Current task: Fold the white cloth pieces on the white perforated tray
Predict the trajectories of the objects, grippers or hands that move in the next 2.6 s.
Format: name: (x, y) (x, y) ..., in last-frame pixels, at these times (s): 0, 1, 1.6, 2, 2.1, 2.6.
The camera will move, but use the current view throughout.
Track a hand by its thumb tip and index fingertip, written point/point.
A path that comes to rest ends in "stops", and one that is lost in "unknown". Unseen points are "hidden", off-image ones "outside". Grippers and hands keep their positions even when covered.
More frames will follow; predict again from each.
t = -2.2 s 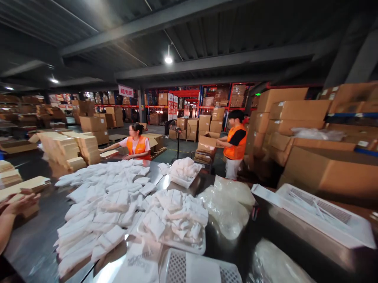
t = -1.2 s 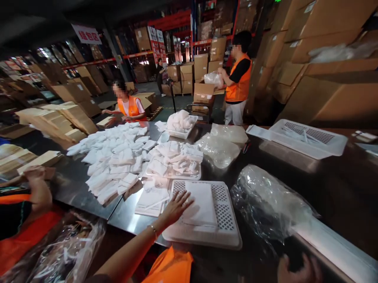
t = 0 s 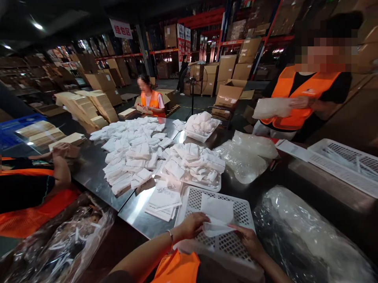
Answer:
left hand: (206, 227)/(211, 224) (208, 210)/(208, 217) (204, 205)/(205, 212) (206, 205)/(206, 211) (203, 204)/(205, 206) (225, 221)/(230, 210)

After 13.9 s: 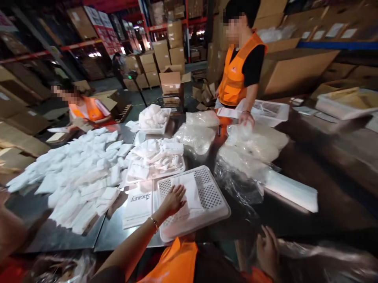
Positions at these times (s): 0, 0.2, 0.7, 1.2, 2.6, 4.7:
white cloth piece: (187, 197) (187, 196) (189, 192) (189, 190) (190, 178) (188, 188)
left hand: (185, 200)/(186, 189) (187, 201)/(187, 189) (180, 203)/(187, 195) (181, 210)/(188, 197) (178, 184)/(182, 186) (173, 189)/(175, 192)
right hand: (259, 230)/(256, 222) (202, 202)/(193, 197) (207, 197)/(198, 200) (205, 199)/(198, 199) unknown

